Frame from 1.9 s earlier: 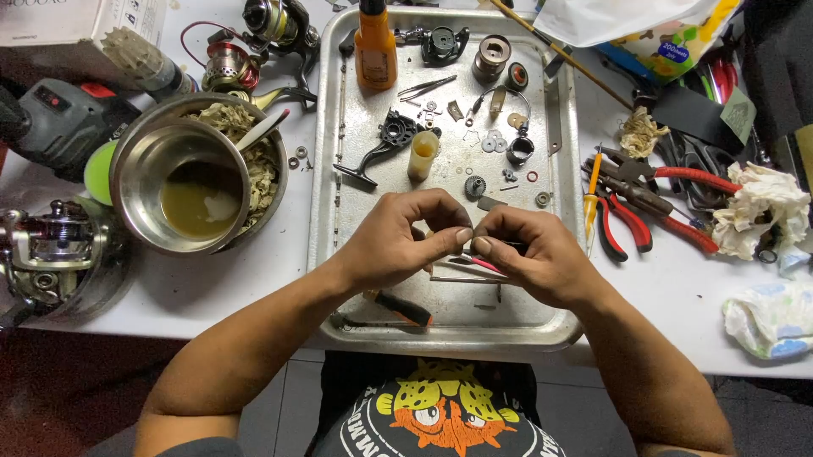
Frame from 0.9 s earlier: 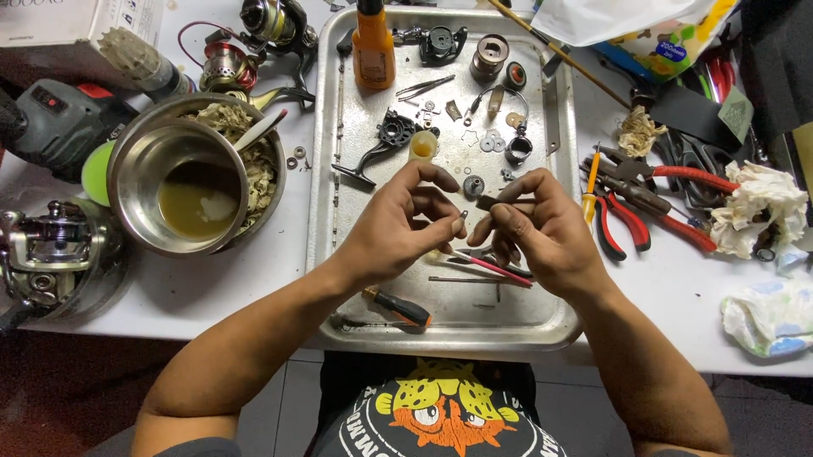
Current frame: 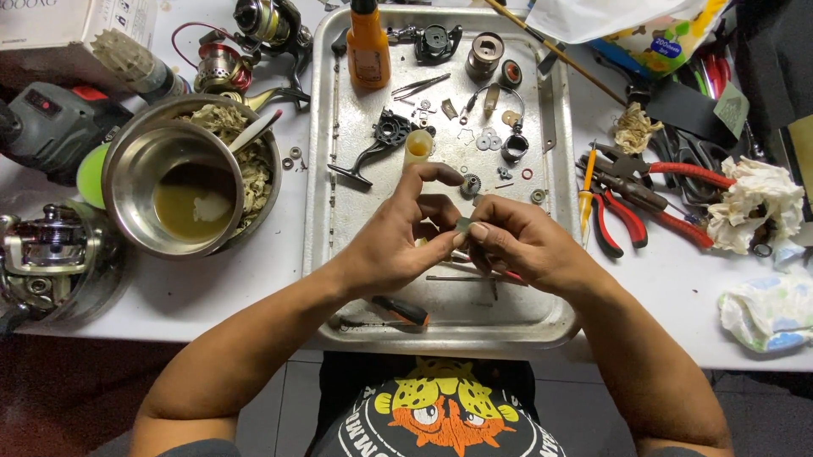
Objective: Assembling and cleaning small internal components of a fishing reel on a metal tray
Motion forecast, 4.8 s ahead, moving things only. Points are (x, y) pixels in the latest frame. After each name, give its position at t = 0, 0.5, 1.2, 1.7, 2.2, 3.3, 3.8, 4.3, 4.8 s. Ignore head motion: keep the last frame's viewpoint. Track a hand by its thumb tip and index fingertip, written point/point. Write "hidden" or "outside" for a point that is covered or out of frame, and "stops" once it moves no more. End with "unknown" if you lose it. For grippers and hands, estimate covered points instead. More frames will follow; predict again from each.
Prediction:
small grey-green sandpaper piece: (464, 225) (474, 218) (462, 230) (456, 227) (451, 228) (451, 225) (468, 222) (484, 224) (463, 248)
left hand: (461, 236)/(462, 181) (458, 235)/(457, 175) (461, 245)/(468, 175) (456, 245)/(467, 174) (458, 250)/(469, 180) (460, 250)/(472, 177) (460, 241)/(465, 207) (469, 238)/(470, 230) (458, 242)/(470, 243)
right hand: (472, 229)/(469, 247) (481, 223)/(477, 247) (469, 232)/(477, 255) (465, 227)/(475, 252) (461, 233)/(477, 259) (461, 231)/(473, 259) (475, 229)/(473, 252) (490, 222)/(496, 255) (460, 245)/(474, 270)

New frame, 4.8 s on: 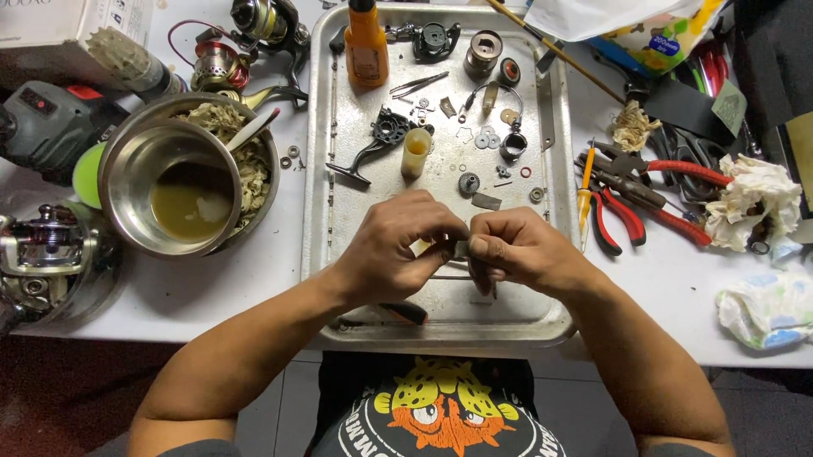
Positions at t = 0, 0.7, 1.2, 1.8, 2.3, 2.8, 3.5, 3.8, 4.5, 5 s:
small grey-green sandpaper piece: (462, 249) (486, 220) (458, 247) (475, 242) (470, 240) (472, 225) (474, 227) (469, 236) (470, 246) (494, 236)
right hand: (459, 246)/(474, 271) (502, 217)/(482, 226) (467, 252)/(473, 265) (481, 245)/(480, 270) (482, 239)/(482, 268) (481, 230)/(481, 255) (482, 232)/(479, 259) (474, 238)/(477, 267) (478, 244)/(477, 271) (506, 228)/(495, 255)

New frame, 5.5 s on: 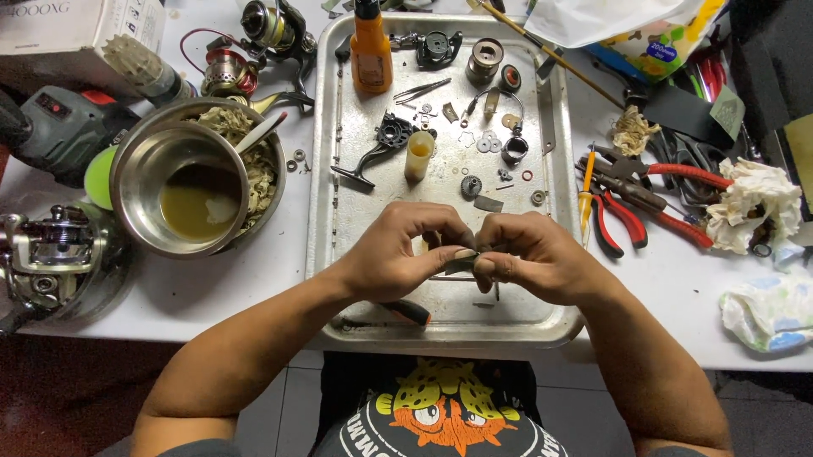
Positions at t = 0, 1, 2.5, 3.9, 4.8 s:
small grey-green sandpaper piece: (462, 261) (476, 297) (473, 254) (469, 231) (463, 236)
tiny metal reel pin: (478, 253) (477, 282) hidden hidden hidden
left hand: (470, 247)/(472, 249) (477, 282)/(468, 284) (465, 237)/(475, 245) (462, 234)/(471, 233) (466, 234)/(470, 229)
right hand: (474, 265)/(480, 273) (477, 288)/(485, 277) (481, 245)/(480, 268) (479, 230)/(482, 259) (474, 231)/(471, 253)

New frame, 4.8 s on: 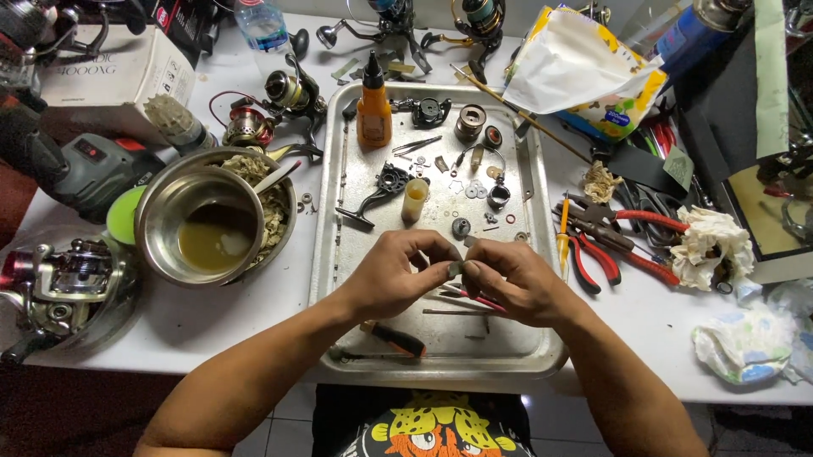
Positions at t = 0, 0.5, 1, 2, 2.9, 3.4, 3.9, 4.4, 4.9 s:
small grey-green sandpaper piece: (455, 269) (453, 264) (460, 267) (488, 246) (460, 267) (468, 260) (459, 247) stops
left hand: (458, 266)/(461, 262) (458, 264)/(460, 262) (456, 259)/(459, 255) (450, 250)/(456, 246) (460, 263)/(468, 266) (458, 256)/(462, 258) (460, 256)/(458, 258) (465, 267)/(463, 269) (463, 264)/(462, 267)
right hand: (465, 264)/(462, 284) (465, 261)/(463, 283) (466, 262)/(458, 282) (496, 236)/(494, 263) (463, 261)/(470, 284) (471, 256)/(464, 277) (468, 251)/(463, 245) (465, 249)/(460, 279) (464, 245)/(459, 274)

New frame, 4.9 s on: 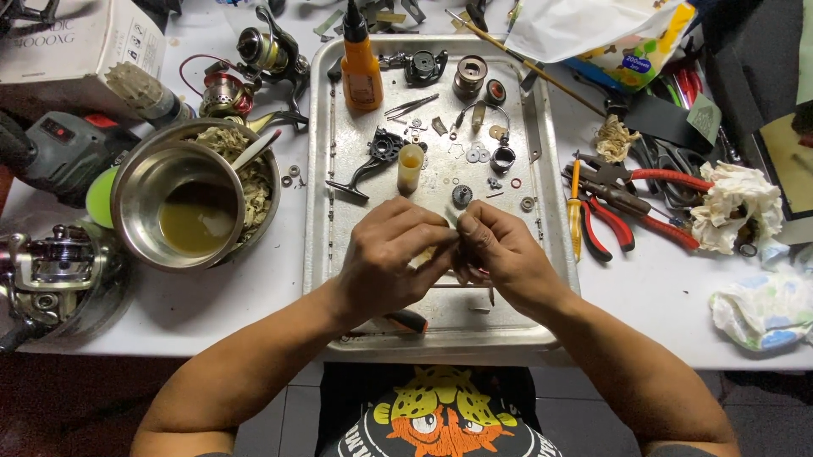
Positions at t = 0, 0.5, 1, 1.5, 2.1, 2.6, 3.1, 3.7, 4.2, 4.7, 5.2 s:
small grey-green sandpaper piece: (452, 218) (466, 223) (457, 232) (460, 231) (463, 224) (461, 225) hidden hidden hidden hidden (468, 263)
tiny metal reel pin: hidden (455, 223) hidden hidden hidden hidden hidden hidden hidden hidden (454, 263)
left hand: (459, 237)/(458, 242) (451, 225)/(450, 226) (454, 233)/(455, 236) (452, 233)/(457, 238) (457, 240)/(458, 243) (455, 237)/(454, 241) (451, 233)/(452, 237) (451, 235)/(452, 242) (445, 258)/(450, 258) (447, 274)/(456, 264) (463, 271)/(456, 254)
right hand: (461, 216)/(456, 247) (480, 216)/(470, 232) (461, 227)/(458, 251) (462, 223)/(456, 251) (465, 219)/(470, 258) (461, 217)/(464, 255) (459, 215)/(458, 251) (457, 217)/(461, 252) (493, 233)/(494, 262) (468, 270)/(479, 294) (479, 262)/(474, 285)

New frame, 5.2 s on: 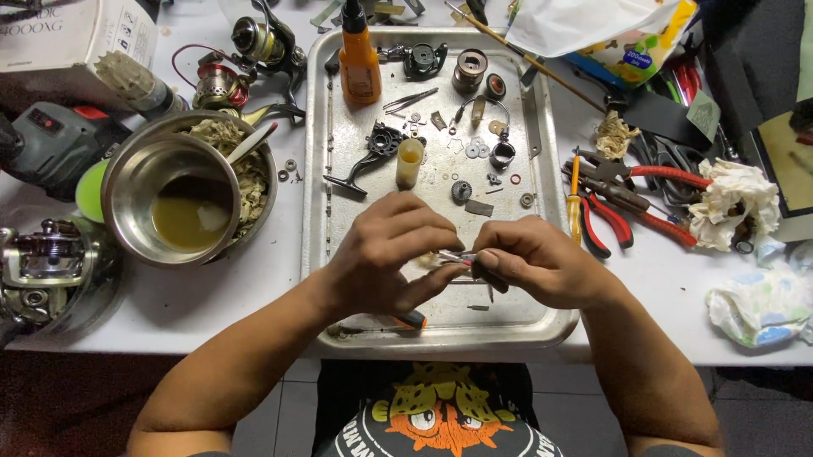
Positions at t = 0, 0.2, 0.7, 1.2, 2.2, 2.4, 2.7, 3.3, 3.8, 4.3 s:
small grey-green sandpaper piece: (471, 258) (472, 258) (463, 244) (470, 238) (458, 236) (460, 241) (461, 243) (465, 242) (462, 243) hidden
tiny metal reel pin: (457, 258) (464, 253) (458, 242) (459, 241) (455, 233) (456, 234) (457, 236) stops
left hand: (467, 266)/(460, 248) (460, 251)/(461, 254) (455, 242)/(455, 248) (449, 243)/(447, 252) (452, 232)/(451, 244) stops
right hand: (482, 256)/(476, 280) (481, 245)/(476, 267) (471, 249)/(456, 236) (477, 237)/(477, 250) (468, 240)/(456, 227) (466, 243)/(462, 255) (465, 242)/(466, 257) (469, 239)/(468, 252) (465, 239)/(465, 252) (465, 241)/(465, 259)

